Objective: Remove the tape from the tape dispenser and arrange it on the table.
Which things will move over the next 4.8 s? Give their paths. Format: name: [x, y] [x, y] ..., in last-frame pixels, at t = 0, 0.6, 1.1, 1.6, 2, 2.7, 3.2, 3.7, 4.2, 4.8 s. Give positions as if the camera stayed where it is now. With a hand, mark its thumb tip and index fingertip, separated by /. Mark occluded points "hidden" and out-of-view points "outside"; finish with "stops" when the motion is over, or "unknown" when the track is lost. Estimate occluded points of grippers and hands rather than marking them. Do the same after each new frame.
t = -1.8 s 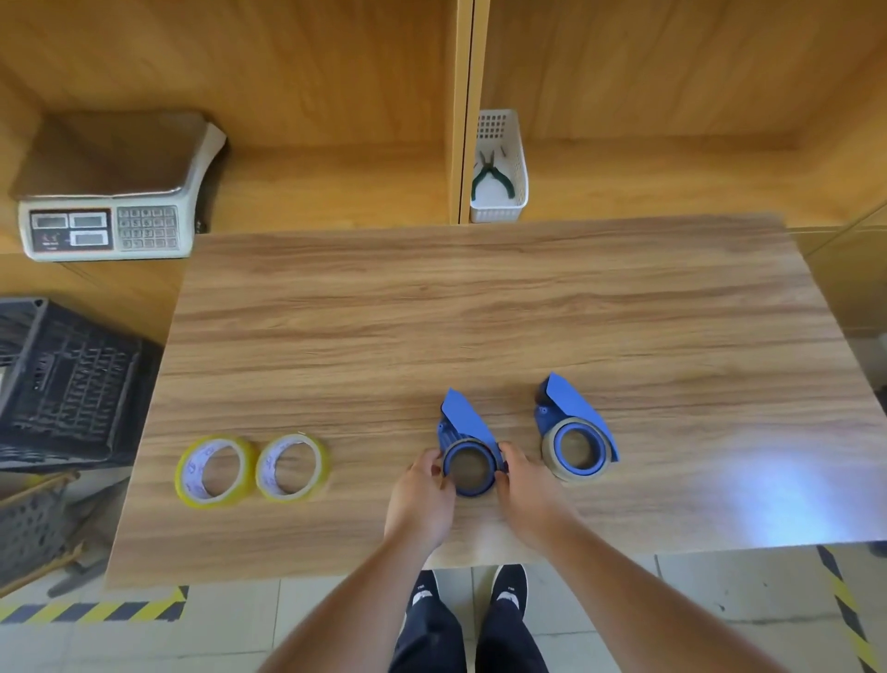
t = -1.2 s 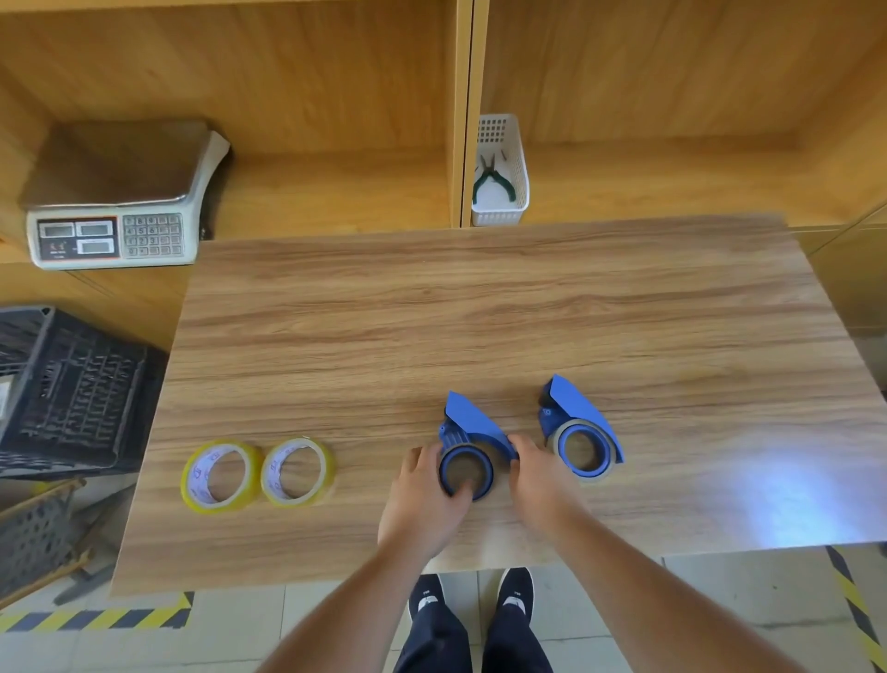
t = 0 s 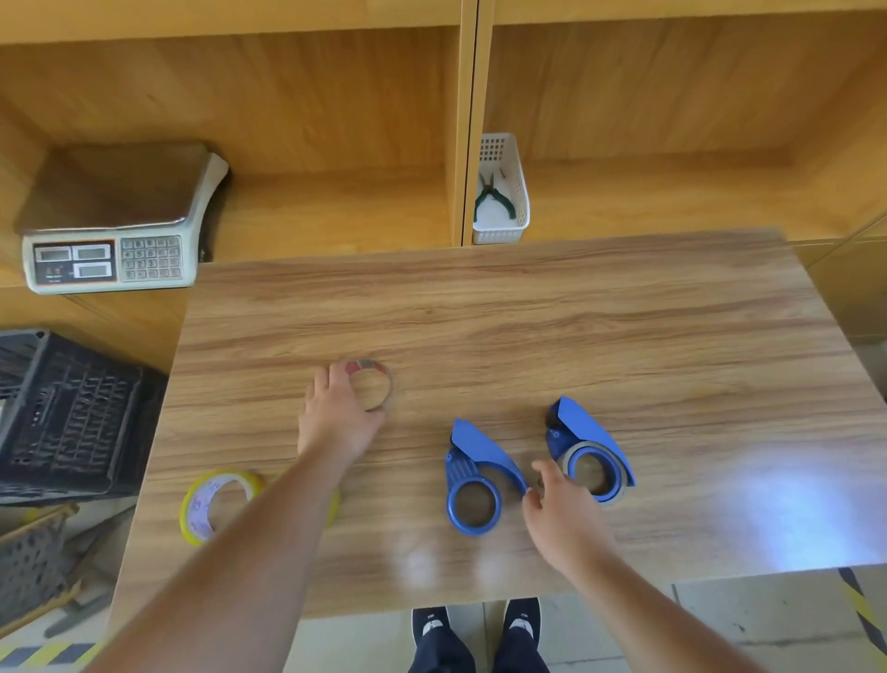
thin red-printed tape roll: [366, 386] [369, 368] [382, 376] stops
clear tape roll with white core: [592, 472] [592, 472] [592, 472] [591, 474] [585, 476] [595, 487] [616, 473] [453, 352] [451, 363] [450, 365]
left hand: [390, 410]/[356, 367] [389, 387]/[354, 351] [404, 420]/[369, 359] [589, 489]/[575, 441] [616, 502]/[576, 437] [616, 513]/[588, 442] [643, 503]/[610, 426] [475, 377]/[434, 324] [465, 379]/[440, 331] [412, 449]/[361, 395]
right hand: [535, 488]/[535, 459] [536, 466]/[538, 442] [553, 465]/[551, 447] [626, 464]/[630, 432] [626, 470]/[614, 462] [648, 464]/[631, 461] [667, 447]/[663, 470] [586, 414]/[584, 403] [521, 414]/[525, 394] [441, 447]/[448, 409]

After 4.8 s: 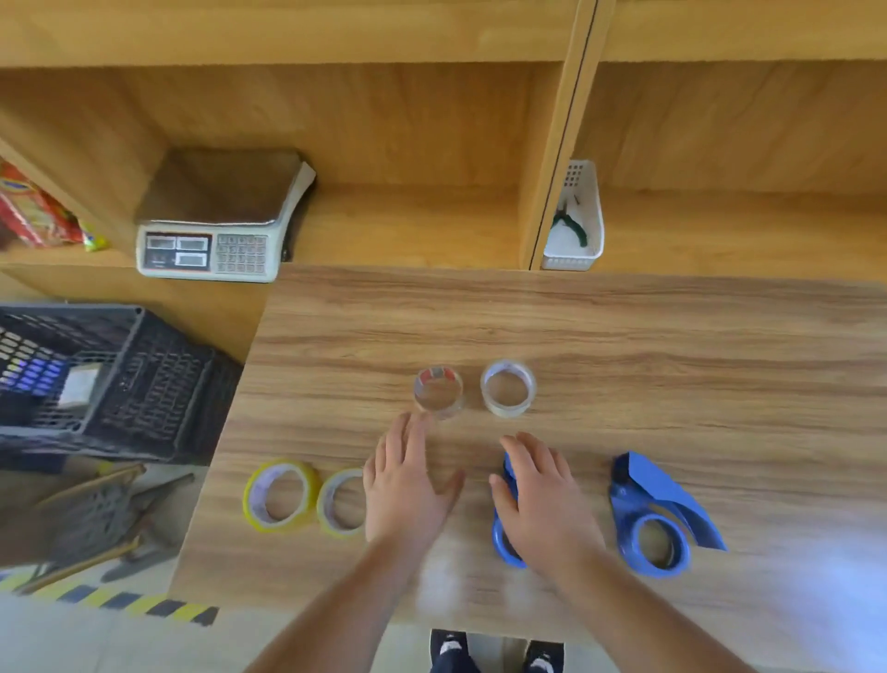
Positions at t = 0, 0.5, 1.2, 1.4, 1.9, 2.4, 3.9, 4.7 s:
blue tape dispenser: [506, 516] [506, 516] [506, 516] [506, 516] [506, 516] [506, 516] [524, 492] [523, 491]
yellow tape roll: [346, 502] [352, 505] [358, 503] [363, 506] [414, 528] [486, 541] [522, 534] [511, 540]
left hand: [465, 471]/[420, 410] [369, 532]/[314, 472] [374, 535]/[357, 458] [383, 539]/[362, 463] [440, 571]/[400, 488] [514, 591]/[471, 501] [550, 555]/[487, 494] [293, 522]/[229, 466]
right hand: [496, 474]/[505, 436] [400, 523]/[409, 477] [406, 521]/[414, 484] [421, 521]/[429, 485] [463, 527]/[467, 493] [569, 510]/[574, 476] [577, 526]/[579, 494] [380, 527]/[388, 480]

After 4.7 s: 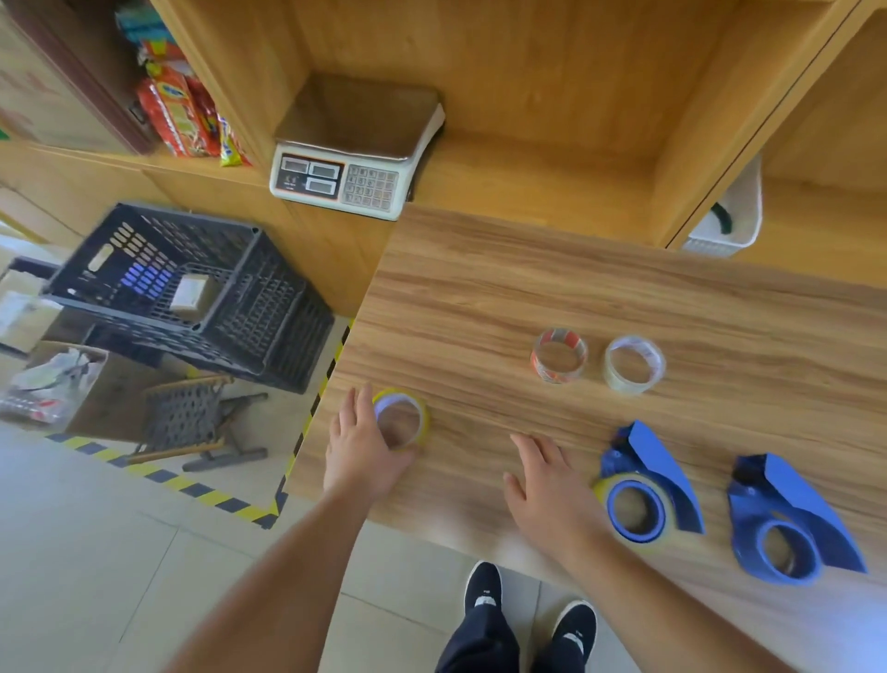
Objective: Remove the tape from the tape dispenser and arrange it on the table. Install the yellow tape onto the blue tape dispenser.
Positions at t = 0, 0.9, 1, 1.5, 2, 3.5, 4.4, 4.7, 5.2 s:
yellow tape roll: [398, 420] [449, 447] [472, 448] [608, 479] [754, 530] outside outside outside [858, 577]
left hand: [416, 446]/[362, 383] [464, 486]/[434, 405] [486, 492]/[459, 406] [622, 531]/[614, 425] [783, 590]/[742, 463] [828, 552]/[833, 546] [827, 550]/[814, 551] [804, 549]/[788, 537] [784, 530]/[768, 514]
right hand: [510, 468]/[517, 427] [508, 454]/[516, 421] [511, 456]/[516, 422] [628, 480]/[625, 442] [778, 528]/[783, 518] [881, 580]/[866, 545] [842, 588]/[829, 572] [842, 610]/[826, 580] [878, 575]/[872, 549]

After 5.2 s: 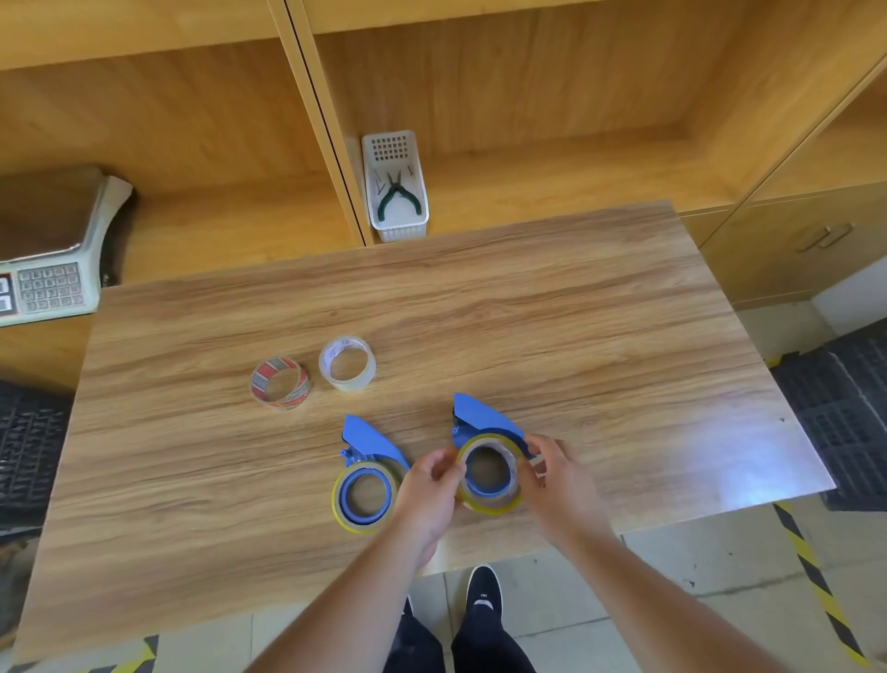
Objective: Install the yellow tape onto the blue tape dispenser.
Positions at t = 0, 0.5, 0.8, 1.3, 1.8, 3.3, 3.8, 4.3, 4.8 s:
blue tape dispenser: [369, 461] [369, 461] [369, 461] [369, 461] [368, 459] [355, 454] [306, 462] [256, 527] [255, 588]
yellow tape roll: [366, 495] [366, 495] [366, 495] [366, 495] [374, 494] [329, 474] [285, 459] [217, 492] [232, 507]
left hand: [460, 457]/[456, 447] [456, 449]/[447, 439] [456, 450]/[446, 440] [457, 459]/[449, 438] [342, 506]/[324, 505] [267, 490]/[258, 447] [137, 503]/[118, 472] outside outside
right hand: [518, 460]/[522, 439] [517, 468]/[514, 443] [522, 470]/[516, 441] [517, 471]/[514, 453] [386, 468]/[395, 430] [311, 516]/[326, 448] [220, 564]/[244, 444] [158, 634]/[150, 536] outside/[151, 581]

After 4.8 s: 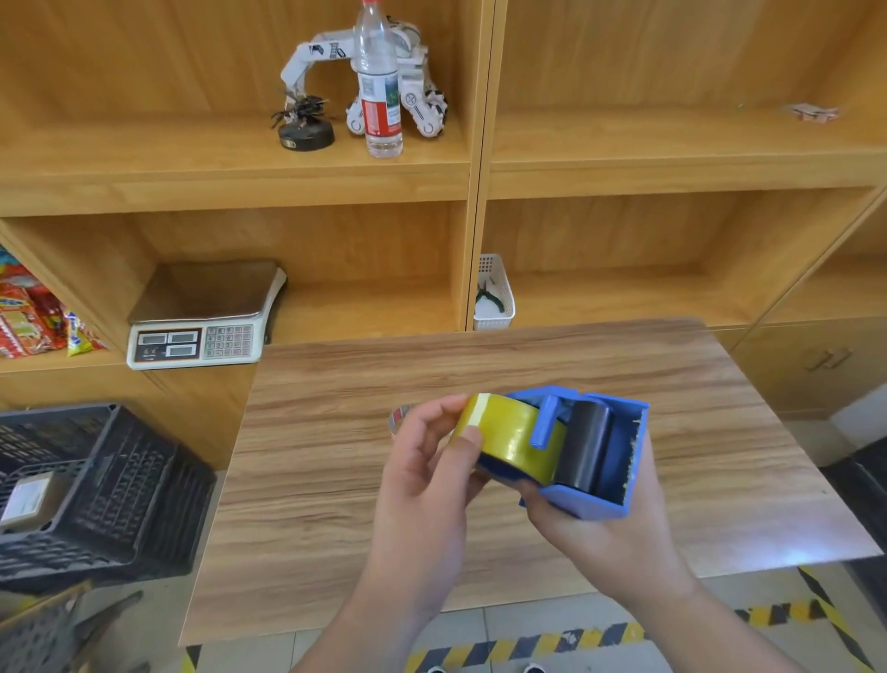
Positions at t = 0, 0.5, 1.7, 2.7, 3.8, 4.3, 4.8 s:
blue tape dispenser: [575, 450] hidden [550, 450] [524, 473] [534, 522] [541, 526] [538, 485]
yellow tape roll: [513, 438] [515, 455] [502, 502] [503, 547] [525, 592] [546, 598] [525, 559]
left hand: [472, 431]/[483, 407] [482, 464]/[477, 406] [445, 447]/[456, 459] [447, 468]/[453, 485] [484, 521]/[503, 524] [497, 523]/[513, 529] [465, 483]/[477, 493]

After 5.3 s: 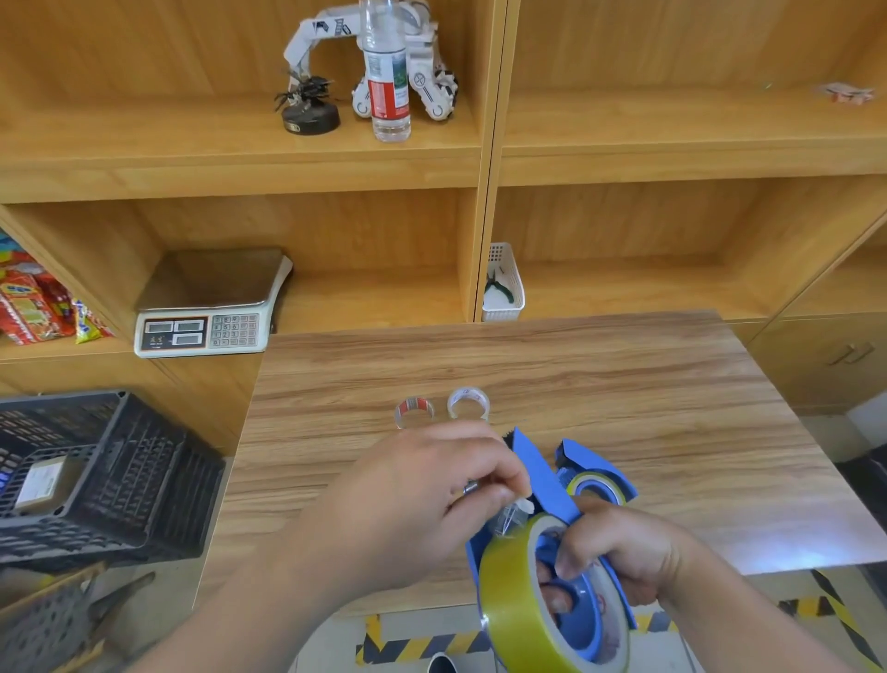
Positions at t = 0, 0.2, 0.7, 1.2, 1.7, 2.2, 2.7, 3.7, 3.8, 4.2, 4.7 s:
blue tape dispenser: [542, 516] [536, 534] [535, 539] [541, 537] [541, 546] [554, 531] [559, 535] [531, 579] [520, 579] [507, 569] [490, 591]
yellow tape roll: [550, 601] [562, 608] [584, 610] [587, 610] [572, 619] [558, 614] [566, 620] [535, 644] [526, 644] [509, 628] [495, 637]
left hand: [505, 486]/[521, 494] [531, 491]/[541, 505] [570, 481]/[579, 492] [566, 457]/[587, 463] [568, 465]/[588, 472] [530, 451]/[549, 455] [535, 454]/[553, 455] [465, 510]/[480, 516] [466, 506]/[481, 512] [430, 518]/[441, 526] [459, 497]/[471, 504]
right hand: [557, 571]/[542, 566] [566, 579]/[542, 585] [588, 580]/[546, 578] [557, 580]/[481, 538] [566, 626]/[493, 583] [580, 618]/[521, 583] [580, 626]/[528, 604] [551, 619]/[503, 552] [540, 626]/[505, 584] [543, 628]/[508, 605] [531, 625]/[441, 539]

